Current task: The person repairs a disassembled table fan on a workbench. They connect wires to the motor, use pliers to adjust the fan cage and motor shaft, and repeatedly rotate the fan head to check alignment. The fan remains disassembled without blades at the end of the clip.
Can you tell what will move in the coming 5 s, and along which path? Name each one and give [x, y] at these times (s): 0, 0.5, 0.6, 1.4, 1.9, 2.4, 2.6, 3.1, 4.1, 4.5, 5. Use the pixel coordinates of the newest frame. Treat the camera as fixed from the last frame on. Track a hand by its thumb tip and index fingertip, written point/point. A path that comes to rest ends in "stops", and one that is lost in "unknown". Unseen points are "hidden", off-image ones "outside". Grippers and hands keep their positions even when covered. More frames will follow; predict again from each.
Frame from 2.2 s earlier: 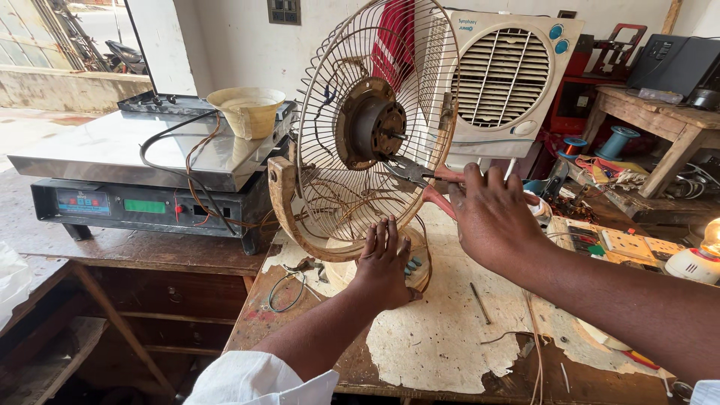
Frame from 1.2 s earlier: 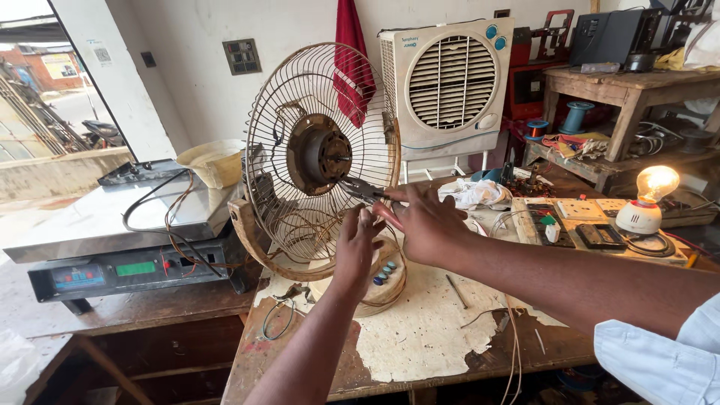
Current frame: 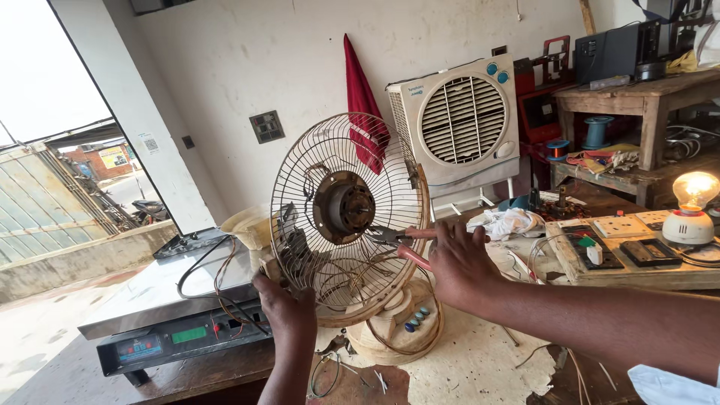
red-handled pliers: [408, 243] [399, 242] [400, 245] [404, 256] [401, 247] [396, 250] [395, 249] [399, 253] [394, 249] [403, 248] [397, 245]
left hand: [304, 289]/[272, 271] [307, 290]/[274, 269] [306, 290]/[273, 269] [304, 292]/[271, 269] [304, 291]/[271, 269] [301, 290]/[269, 269] [303, 292]/[269, 270] [301, 293]/[264, 268] [302, 292]/[268, 269] [303, 292]/[269, 270] [362, 279]/[319, 268]
right hand: [453, 272]/[402, 248] [446, 260]/[386, 244] [441, 269]/[405, 232] [407, 282]/[417, 281] [421, 285]/[418, 253] [415, 290]/[431, 285] [429, 290]/[433, 285] [410, 285]/[433, 278] [412, 283]/[426, 266] [428, 285]/[443, 269] [431, 276]/[440, 266]

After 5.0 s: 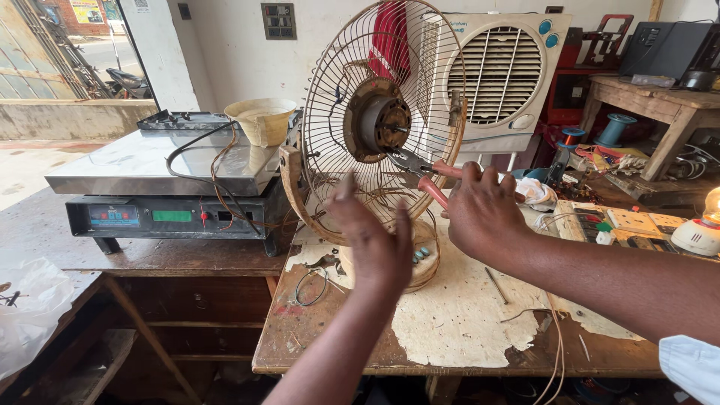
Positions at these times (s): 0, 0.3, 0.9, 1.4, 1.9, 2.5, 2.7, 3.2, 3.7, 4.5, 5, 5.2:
red-handled pliers: [431, 177] [426, 180] [434, 167] [433, 169] [437, 180] [441, 176] [441, 178] [443, 184] [442, 178] [443, 183] [446, 187] [448, 188]
left hand: [394, 202]/[350, 178] [418, 170]/[433, 183] [418, 160]/[437, 176] [416, 167]/[440, 170] [432, 163]/[433, 164] [442, 153]/[429, 170] [435, 154]/[428, 169] [437, 152]/[424, 168] [439, 153]/[432, 169] [426, 163]/[433, 172] [429, 167]/[424, 174] [432, 168]/[428, 173]
right hand: [460, 216]/[471, 209] [452, 214]/[448, 195] [469, 218]/[479, 189] [475, 205]/[485, 172] [460, 207]/[457, 204] [484, 228]/[484, 168] [472, 231]/[491, 186] [473, 200]/[481, 191] [475, 227]/[487, 178] [471, 233]/[483, 169] [484, 236]/[491, 186] [489, 232]/[487, 198]

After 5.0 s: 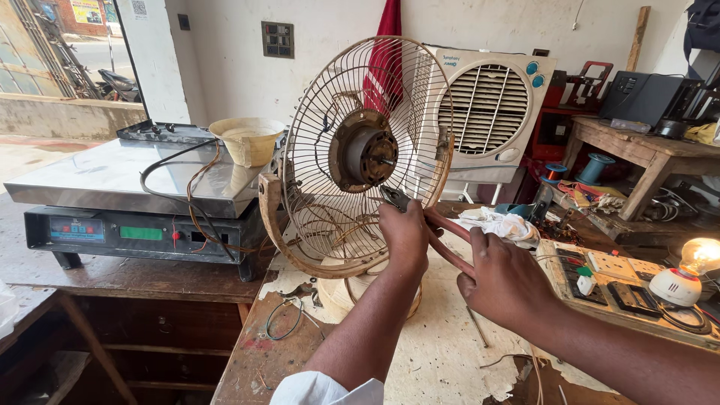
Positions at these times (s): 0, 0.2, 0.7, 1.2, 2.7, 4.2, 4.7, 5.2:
red-handled pliers: [432, 225] [434, 226] [433, 214] [428, 214] [425, 214] [426, 219] [422, 210] [427, 216]
left hand: [416, 203]/[411, 208] [419, 203]/[414, 208] [426, 195]/[414, 202] [417, 195]/[407, 200] [408, 191]/[421, 203] [416, 198]/[422, 210] [410, 199]/[428, 203] [416, 197]/[423, 207]
right hand: [468, 280]/[478, 228] [474, 276]/[473, 240] [481, 258]/[478, 223] [469, 257]/[474, 242] [462, 260]/[470, 249] [453, 263]/[453, 244] [477, 245]/[482, 212] [460, 255]/[471, 254]

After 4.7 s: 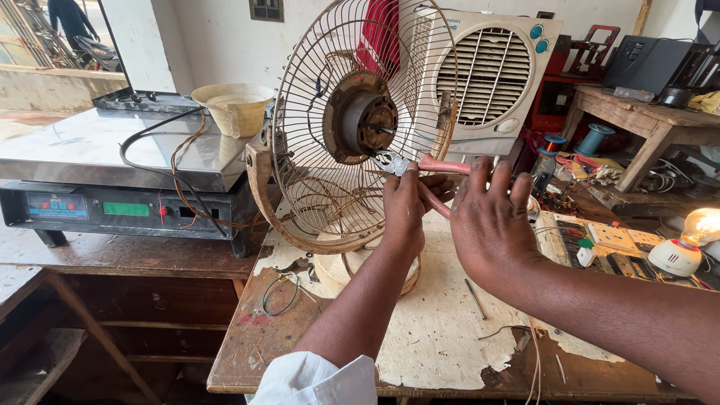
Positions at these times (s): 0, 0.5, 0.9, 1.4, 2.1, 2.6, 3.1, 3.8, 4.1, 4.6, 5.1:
red-handled pliers: [424, 177] [430, 183] [429, 181] [430, 177] [427, 176] [432, 183] [462, 127] [446, 122] [451, 129] [454, 128] [444, 123]
left hand: [412, 165]/[430, 169] [418, 162]/[425, 174] [412, 161]/[428, 172] [415, 159]/[428, 173] [410, 160]/[434, 168] [421, 158]/[430, 177] [453, 117]/[463, 135] [433, 109]/[446, 125] [435, 108]/[449, 127] [443, 109]/[446, 127] [435, 116]/[448, 124]
right hand: [482, 213]/[489, 177] [464, 223]/[475, 222] [466, 230]/[478, 221] [474, 220]/[487, 214] [481, 220]/[495, 207] [462, 225]/[438, 191] [509, 175]/[529, 141] [496, 170]/[502, 166] [477, 167]/[503, 165] [467, 161]/[499, 162] [496, 162]/[503, 156]

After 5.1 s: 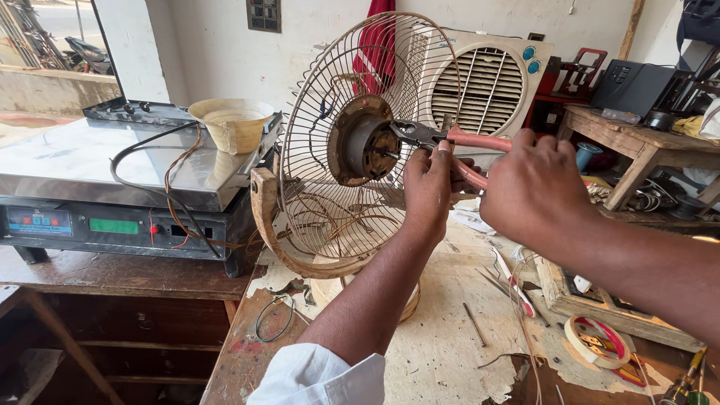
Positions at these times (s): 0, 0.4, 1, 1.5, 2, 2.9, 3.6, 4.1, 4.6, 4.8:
left hand: [443, 141]/[455, 149] [405, 266]/[393, 229] [409, 266]/[388, 230] [409, 268]/[388, 229] [411, 272]/[386, 229] stops
right hand: [505, 191]/[511, 185] [506, 188]/[520, 182] [503, 190]/[527, 179] [502, 194]/[528, 182] [499, 194]/[527, 181] [520, 182]/[536, 159] [485, 188]/[518, 197] [489, 196]/[516, 196] [507, 184]/[534, 170] [488, 191]/[507, 199]

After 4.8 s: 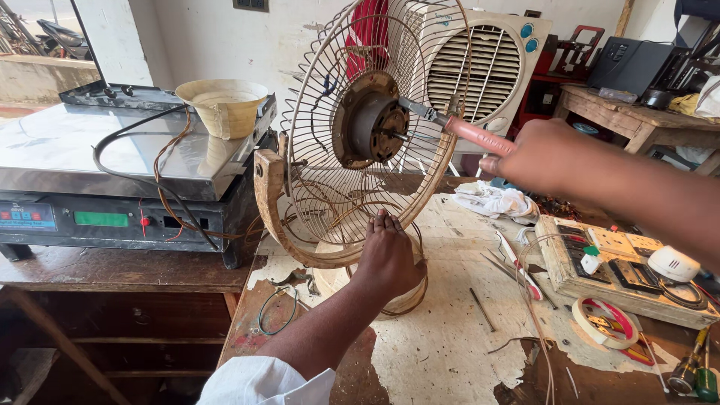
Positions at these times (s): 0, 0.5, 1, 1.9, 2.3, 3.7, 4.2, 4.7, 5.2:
red-handled pliers: [464, 129] [461, 125] [461, 125] [466, 180] [430, 261] [436, 268] [436, 268] [438, 262] [445, 280]
left hand: [422, 261]/[387, 216] [420, 261]/[387, 216] [422, 261]/[387, 217] [418, 260]/[387, 217] [412, 260]/[393, 216] [406, 272]/[380, 226] [405, 272]/[379, 224] [407, 263]/[380, 224] [409, 266]/[382, 225]
right hand: [500, 171]/[519, 179] [497, 170]/[531, 174] [497, 164]/[538, 165] [472, 223]/[492, 236] [425, 294]/[438, 298] [402, 132]/[412, 152] [426, 216]/[431, 233] [434, 303]/[437, 266] [444, 300]/[465, 272]

